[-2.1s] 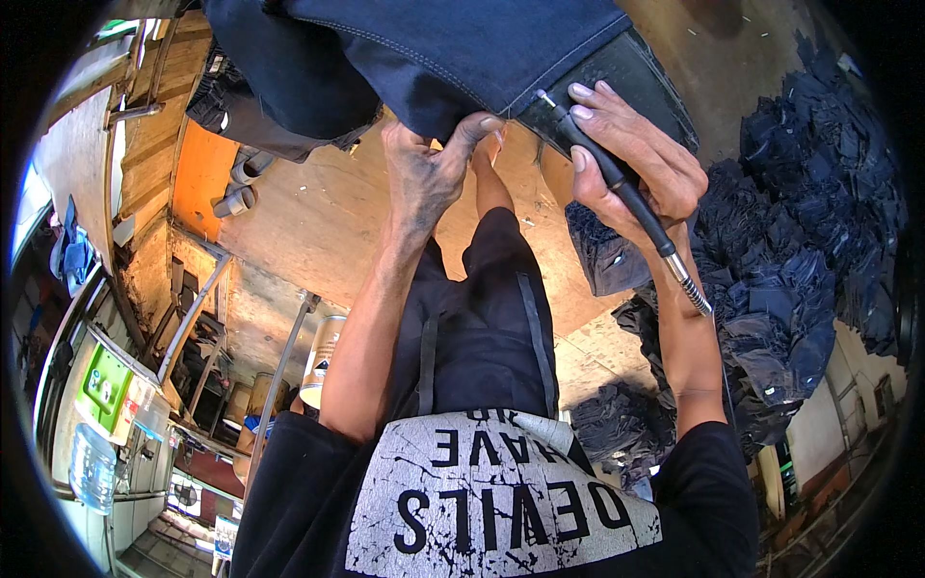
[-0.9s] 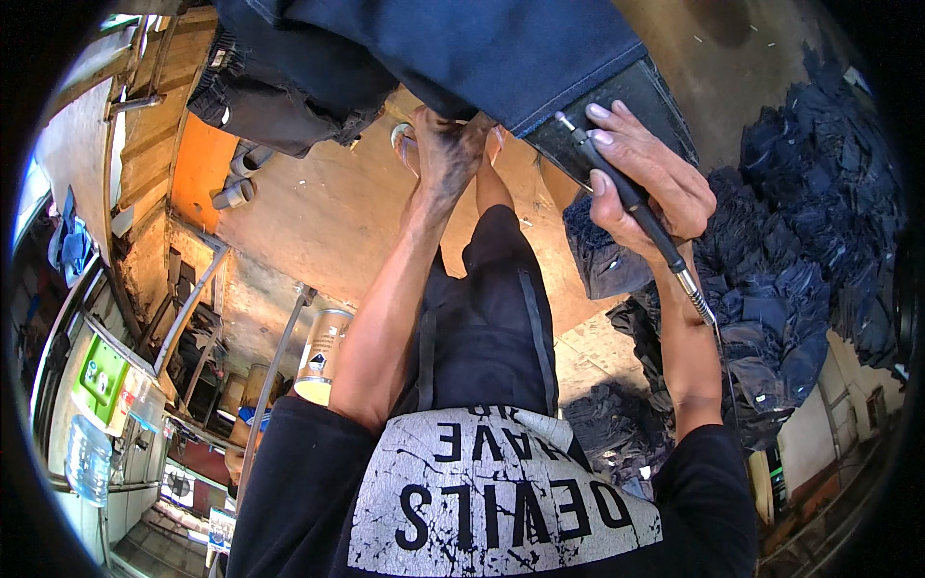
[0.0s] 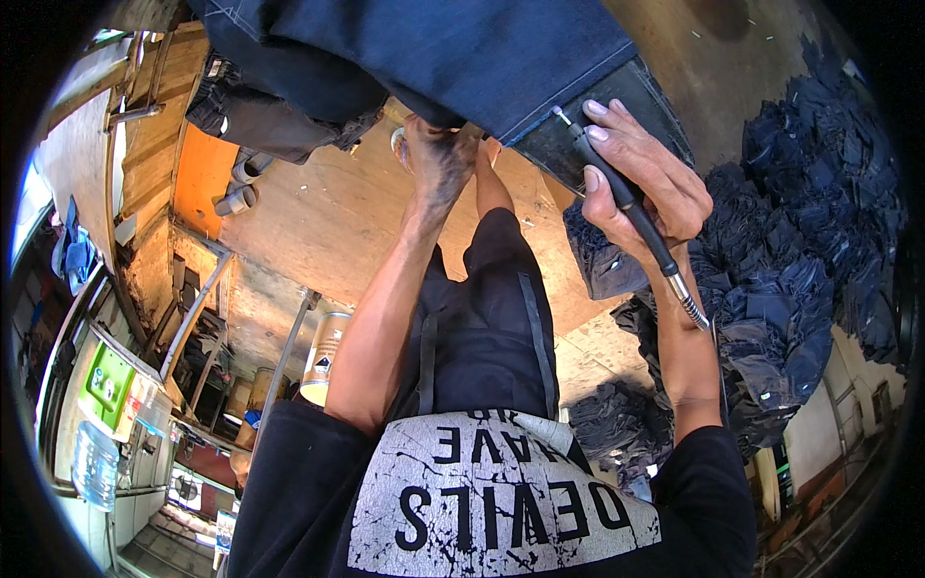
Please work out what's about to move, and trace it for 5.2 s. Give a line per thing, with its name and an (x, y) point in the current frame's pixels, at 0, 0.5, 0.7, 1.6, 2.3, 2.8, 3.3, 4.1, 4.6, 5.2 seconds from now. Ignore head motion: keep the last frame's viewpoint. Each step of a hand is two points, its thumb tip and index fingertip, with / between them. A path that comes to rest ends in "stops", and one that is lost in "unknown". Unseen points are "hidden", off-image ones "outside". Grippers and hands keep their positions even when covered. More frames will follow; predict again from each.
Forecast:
dark blue denim shorts: (426, 51) (425, 48) (424, 45) (426, 50) (421, 47) (418, 42) (420, 39) outside outside (660, 155)
black corded rotary grinding pen: (622, 195) (633, 187) (664, 176) (632, 203) (648, 193) (656, 182) (663, 178) (654, 76) (708, 152) (846, 188)
left hand: (475, 113)/(475, 117) (473, 113)/(473, 115) (481, 91)/(467, 82) (499, 104)/(470, 81) (498, 115)/(454, 82) (507, 98)/(452, 62) (509, 118)/(443, 68) (232, 39)/(203, 27) outside outside
right hand: (592, 164)/(592, 131) (608, 154)/(607, 120) (642, 142)/(643, 108) (599, 175)/(599, 142) (618, 162)/(621, 131) (628, 151)/(640, 118) (638, 143)/(650, 111) (581, 20)/(630, 1) (664, 94)/(691, 94) (836, 140)/(847, 146)

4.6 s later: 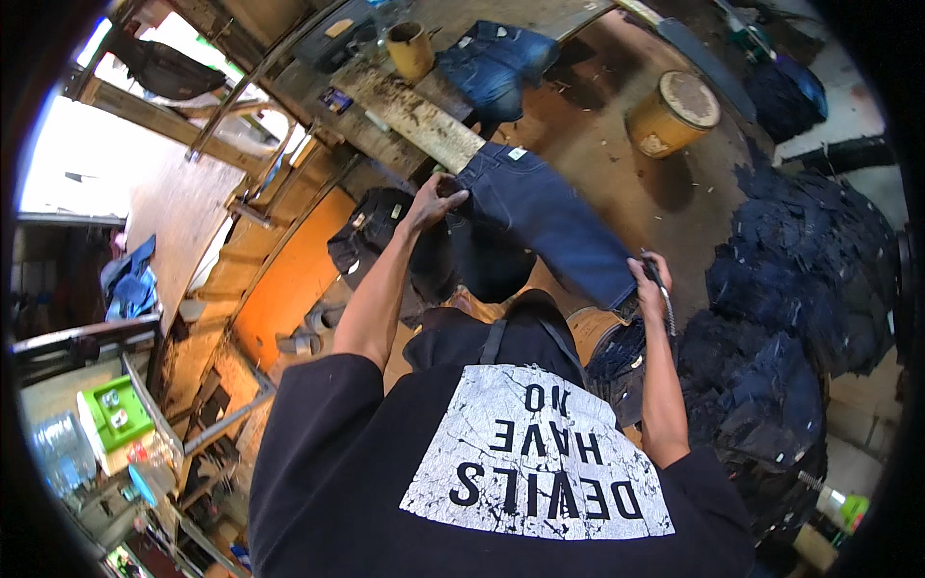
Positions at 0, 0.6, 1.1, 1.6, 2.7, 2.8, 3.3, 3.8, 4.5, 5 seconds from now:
dark blue denim shorts: (538, 224) (632, 285) (541, 212) (532, 208) (531, 203) (527, 200) stops
black corded rotary grinding pen: (655, 279) (734, 254) (602, 266) (570, 233) (546, 239) (543, 235) (542, 237) (543, 230) (545, 225) (546, 221)
left hand: (472, 196)/(456, 179) (592, 225)/(576, 219) (526, 214)/(499, 189) (519, 225)/(490, 199) stops
right hand: (630, 259)/(642, 255) (719, 235)/(727, 233) (575, 264)/(585, 250) (552, 224)/(554, 211) (529, 233)/(527, 219) (528, 230)/(525, 216) (526, 233)/(522, 220) (530, 226)/(526, 212) (529, 222)/(528, 208) (530, 218)/(530, 203)

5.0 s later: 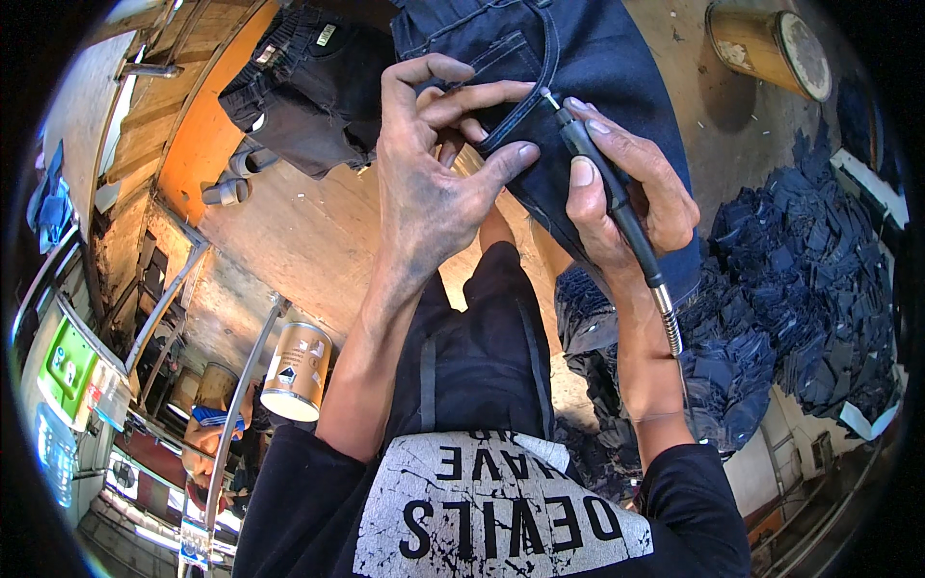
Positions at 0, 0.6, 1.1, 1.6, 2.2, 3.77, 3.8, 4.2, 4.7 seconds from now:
dark blue denim shorts: (578, 90) (579, 91) (568, 103) (559, 100) (576, 122) (573, 204) (572, 202) (571, 192) (574, 193)
black corded rotary grinding pen: (611, 188) (618, 178) (619, 171) (663, 206) (662, 259) (634, 342) (634, 342) (641, 330) (647, 326)
left hand: (525, 154)/(463, 76) (538, 157)/(477, 74) (537, 154)/(484, 73) (557, 160)/(490, 64) (630, 223)/(487, 149) (583, 271)/(562, 262) (583, 272)/(561, 265) (582, 266)/(563, 255) (583, 266)/(562, 257)
right hand: (575, 156)/(590, 122) (586, 151)/(600, 117) (584, 135)/(605, 106) (641, 176)/(656, 144) (626, 228)/(650, 217) (621, 316)/(625, 301) (622, 319)/(626, 304) (627, 307)/(634, 290) (633, 304)/(642, 285)

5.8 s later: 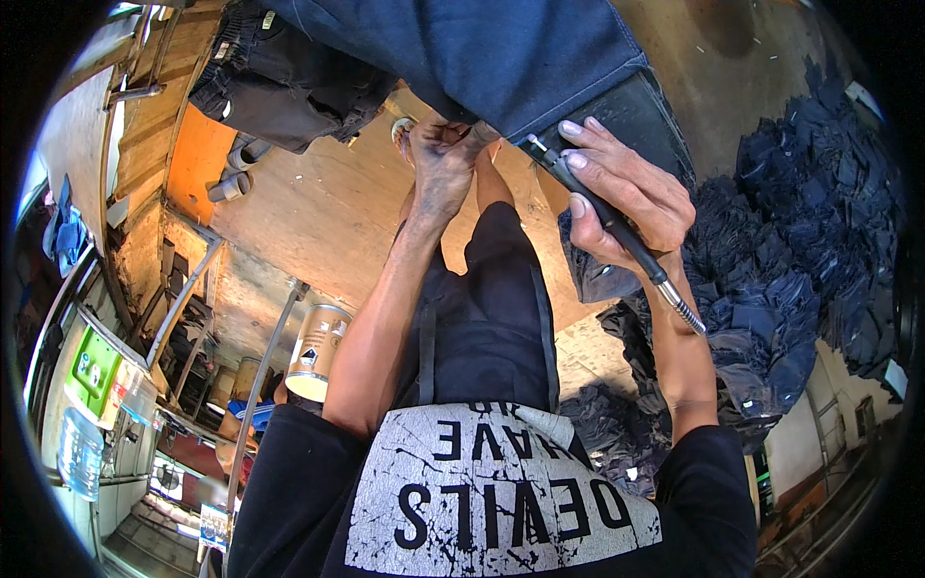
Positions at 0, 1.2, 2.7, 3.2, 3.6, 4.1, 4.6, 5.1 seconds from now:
black corded rotary grinding pen: (607, 215) (618, 209) (629, 203) (636, 195) (644, 189) (660, 182) stops
left hand: (495, 126)/(486, 116) (493, 122)/(483, 114) (492, 119)/(487, 109) (469, 126)/(466, 111) (469, 130)/(469, 112) (470, 124)/(466, 110) (474, 107)/(475, 108) (470, 107)/(473, 109)
right hand: (581, 186)/(573, 156) (597, 178)/(595, 148) (605, 175)/(603, 143) (613, 170)/(618, 135) (620, 162)/(626, 127) (637, 155)/(648, 122) stops

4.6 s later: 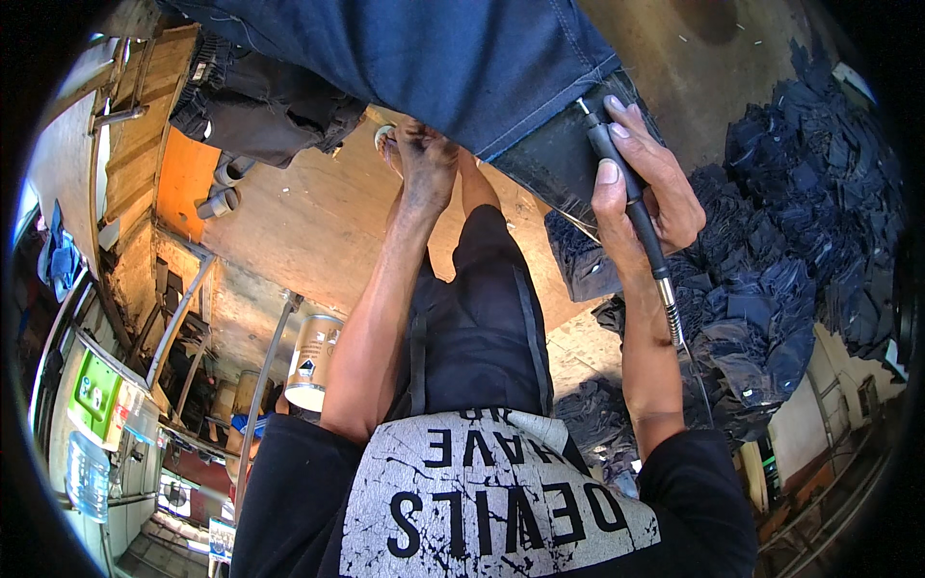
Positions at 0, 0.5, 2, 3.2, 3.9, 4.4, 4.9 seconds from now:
dark blue denim shorts: (419, 58) (418, 60) (424, 66) outside (489, 53) (619, 157) (553, 242)
black corded rotary grinding pen: (632, 192) (632, 188) (596, 221) (647, 84) (705, 238) (684, 324) (640, 331)
left hand: (447, 116)/(449, 117) (442, 117)/(446, 118) (446, 111)/(453, 124) (242, 86)/(238, 61) (393, 30)/outside (651, 271)/(631, 210) (450, 206)/(440, 201)
right hand: (611, 159)/(618, 127) (607, 161)/(616, 125) (570, 195)/(565, 162) (579, 38)/(623, 13) (701, 190)/(716, 181) (687, 296)/(698, 294) (632, 302)/(652, 298)

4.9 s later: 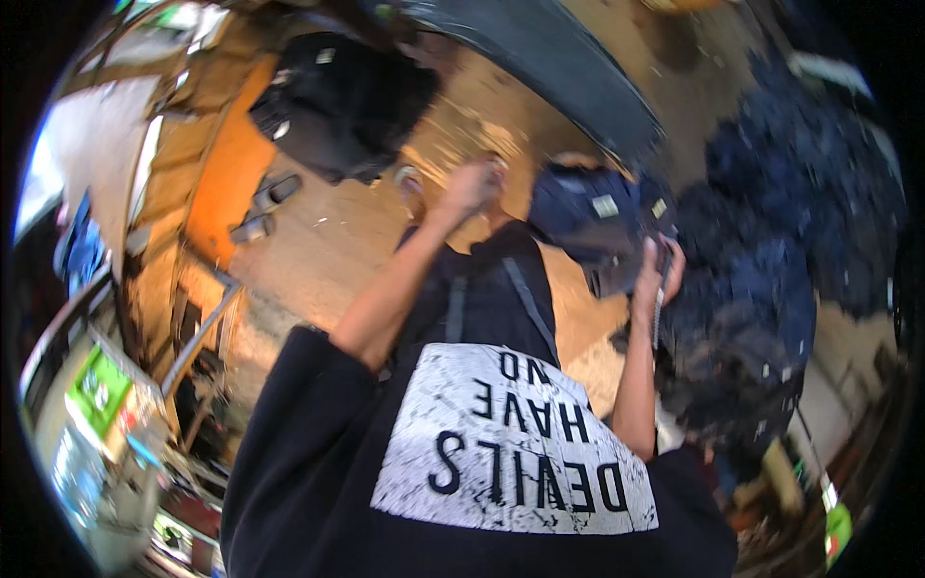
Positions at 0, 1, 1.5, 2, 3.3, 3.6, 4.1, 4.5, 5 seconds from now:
dark blue denim shorts: (585, 210) (585, 210) (585, 210) (434, 134) (230, 92) (297, 107) (327, 90) (347, 94) (347, 94)
black corded rotary grinding pen: (663, 267) (653, 108) (668, 106) (670, 117) (643, 97) (649, 100) (658, 112) (656, 113) (638, 105)
left hand: (507, 187)/(497, 187) (426, 219)/(420, 214) (450, 176)/(429, 156) (447, 167)/(435, 173) (239, 151)/(230, 128) (321, 175)/(328, 161) (267, 94)/(233, 84) (271, 88)/(262, 80) (330, 108)/(313, 85)
right hand: (652, 243)/(666, 240) (640, 65)/(647, 63) (654, 69)/(656, 69) (642, 71)/(652, 79) (632, 66)/(640, 65) (632, 67)/(643, 69) (640, 72)/(648, 78) (637, 73)/(646, 80) (626, 65)/(630, 65)

